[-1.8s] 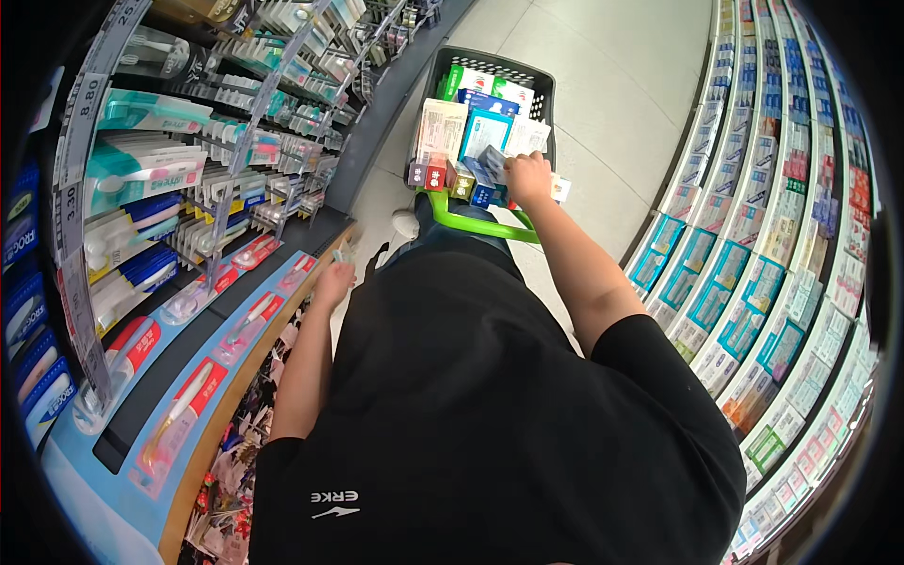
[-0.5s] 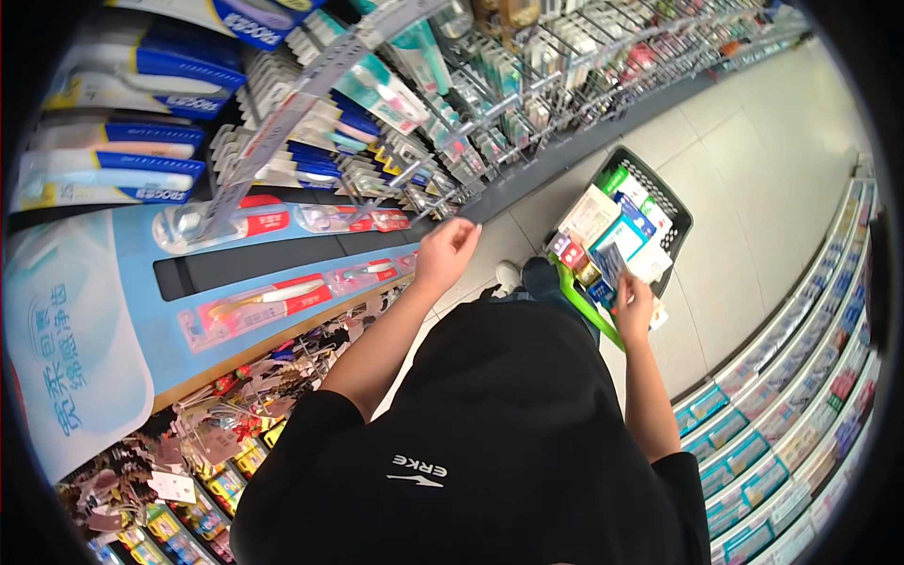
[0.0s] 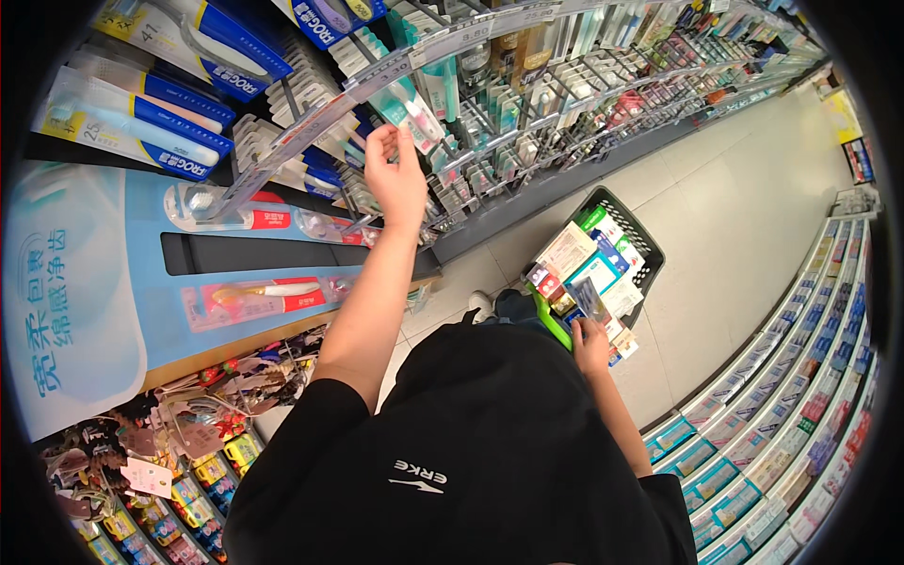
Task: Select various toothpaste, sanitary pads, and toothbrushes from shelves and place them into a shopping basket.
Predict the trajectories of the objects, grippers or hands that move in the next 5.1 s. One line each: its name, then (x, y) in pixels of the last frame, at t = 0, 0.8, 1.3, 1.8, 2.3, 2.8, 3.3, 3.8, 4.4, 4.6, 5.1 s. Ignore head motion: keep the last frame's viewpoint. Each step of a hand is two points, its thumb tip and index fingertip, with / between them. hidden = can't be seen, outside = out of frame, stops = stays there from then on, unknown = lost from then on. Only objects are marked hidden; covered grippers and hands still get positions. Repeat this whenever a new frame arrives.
teal and pink toothbrush pack: (407, 113) (533, 288) (544, 323) (547, 319) (602, 256) (593, 290) (593, 292) stops
gold and black toothbrush pack: (537, 45) (537, 45) (537, 45) (537, 45) (537, 45) (537, 45) (537, 45) (531, 44) (526, 43) (542, 44) (563, 127)
left hand: (405, 128)/(395, 129) (489, 268)/(489, 269) (513, 305)/(510, 303) (515, 303)/(514, 301) (474, 266)/(468, 246) (433, 320)/(427, 310) (418, 326)/(412, 320) (424, 324)/(420, 319) (527, 71)/(500, 54) (547, 55)/(534, 51) (561, 123)/(555, 115)
right hand: (574, 324)/(576, 326) (567, 327)/(588, 286) (567, 342)/(566, 315) (563, 350)/(559, 319) (601, 296)/(614, 278) (595, 309)/(596, 307) (580, 313)/(588, 307) (588, 311)/(593, 304) (585, 327)/(586, 326) unknown

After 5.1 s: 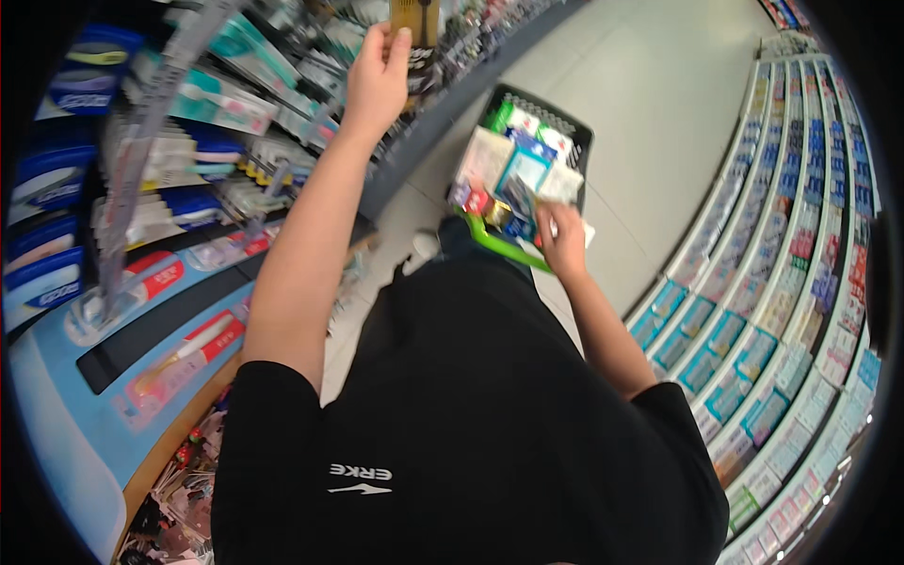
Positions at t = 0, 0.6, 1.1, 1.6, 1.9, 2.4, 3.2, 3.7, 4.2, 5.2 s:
black wheeled shopping basket with green handle: (524, 169) (524, 169) (524, 169) (524, 169) (524, 169) (528, 177) (556, 151) (589, 133) (618, 115) (656, 73)
gold and black toothbrush pack: (414, 40) (500, 182) (510, 195) (507, 194) (511, 186) stops
left hand: (406, 36)/(401, 31) (461, 186)/(456, 155) (368, 300)/(359, 292) (376, 285)/(370, 279) (385, 273)/(378, 266) (490, 259)/(496, 244) (488, 185)/(488, 183) (516, 146)/(514, 148) (554, 124)/(549, 124) (624, 98)/(621, 100)
right hand: (538, 217)/(542, 208) (533, 202)/(527, 168) (521, 217)/(516, 200) (510, 213)/(516, 195) (539, 239)/(543, 227) (534, 266)/(538, 270) (522, 231)/(531, 224) (551, 195)/(555, 173) (574, 149)/(583, 157) (654, 126)/(650, 129)

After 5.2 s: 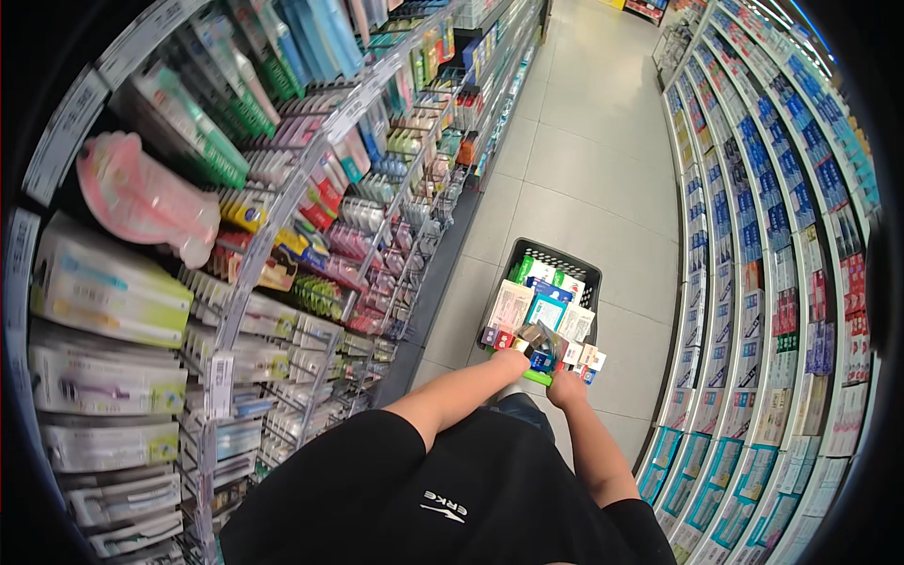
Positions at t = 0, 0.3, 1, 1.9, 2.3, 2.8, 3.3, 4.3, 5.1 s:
black wheeled shopping basket with green handle: (544, 309) (548, 294) (561, 234) (566, 168) (566, 147) (563, 131) (563, 120) stops
blue and red cartoon children's toothbrush pack: hidden hidden (435, 42) (435, 42) (435, 42) (428, 48) (426, 51) (501, 97) (584, 91)
left hand: (513, 373)/(514, 371) (519, 356)/(520, 356) (536, 289)/(538, 290) (552, 212)/(556, 207) (475, 87)/(463, 85) (447, 59)/(415, 68) (445, 61)/(423, 72) (487, 91)/(498, 108) (525, 113)/(516, 121)
right hand: (553, 386)/(552, 387) (557, 370)/(558, 370) (572, 298)/(575, 300) (588, 212)/(591, 214) (594, 186)/(596, 188) (592, 162)/(596, 164) (590, 146)/(593, 147) (592, 150)/(595, 153) (604, 94)/(601, 96)

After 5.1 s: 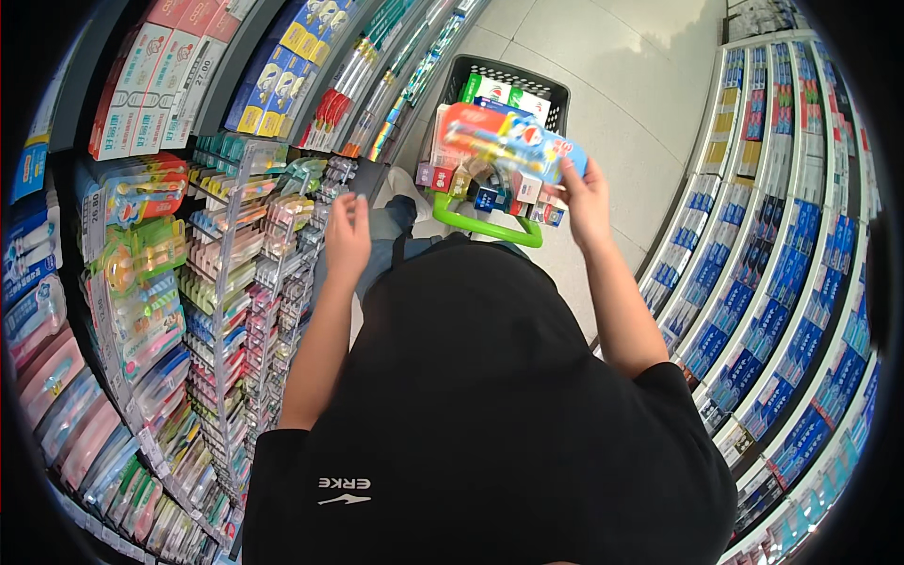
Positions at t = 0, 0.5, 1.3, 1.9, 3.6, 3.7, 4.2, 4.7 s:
black wheeled shopping basket with green handle: (499, 145) (499, 145) (499, 145) (499, 145) (497, 134) (506, 130) (528, 98) (556, 54)
blue and red cartoon children's toothbrush pack: (511, 143) (476, 150) (414, 208) (168, 222) (136, 195) stops
left hand: (362, 201)/(355, 201) (349, 325)/(341, 335) (418, 233)/(404, 196) (176, 213)/(155, 213) (442, 215)/(443, 201) (441, 201)/(438, 199) (447, 137)/(443, 136) (481, 87)/(478, 82)
right hand: (558, 161)/(553, 154) (485, 164)/(489, 148) (444, 189)/(443, 178) (488, 223)/(493, 207) (473, 223)/(491, 224) (473, 215)/(490, 217) (478, 156)/(495, 163) (520, 97)/(536, 109)

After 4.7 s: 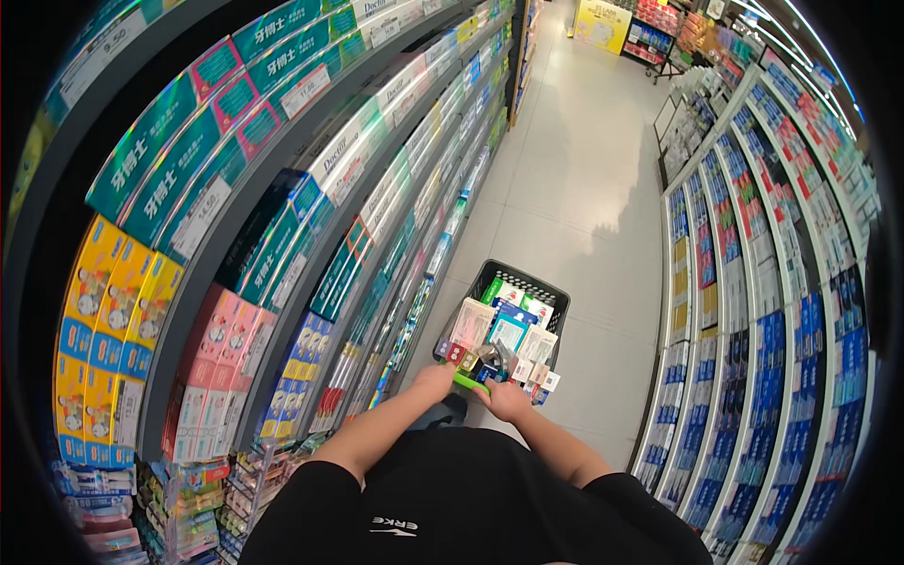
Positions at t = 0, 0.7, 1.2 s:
black wheeled shopping basket with green handle: (506, 328) (522, 256) (526, 225)
left hand: (446, 380)/(443, 374) (359, 185)/(353, 157) (334, 172)/(308, 140)
right hand: (475, 391)/(491, 392) (517, 314)/(529, 319) (528, 273)/(541, 278)

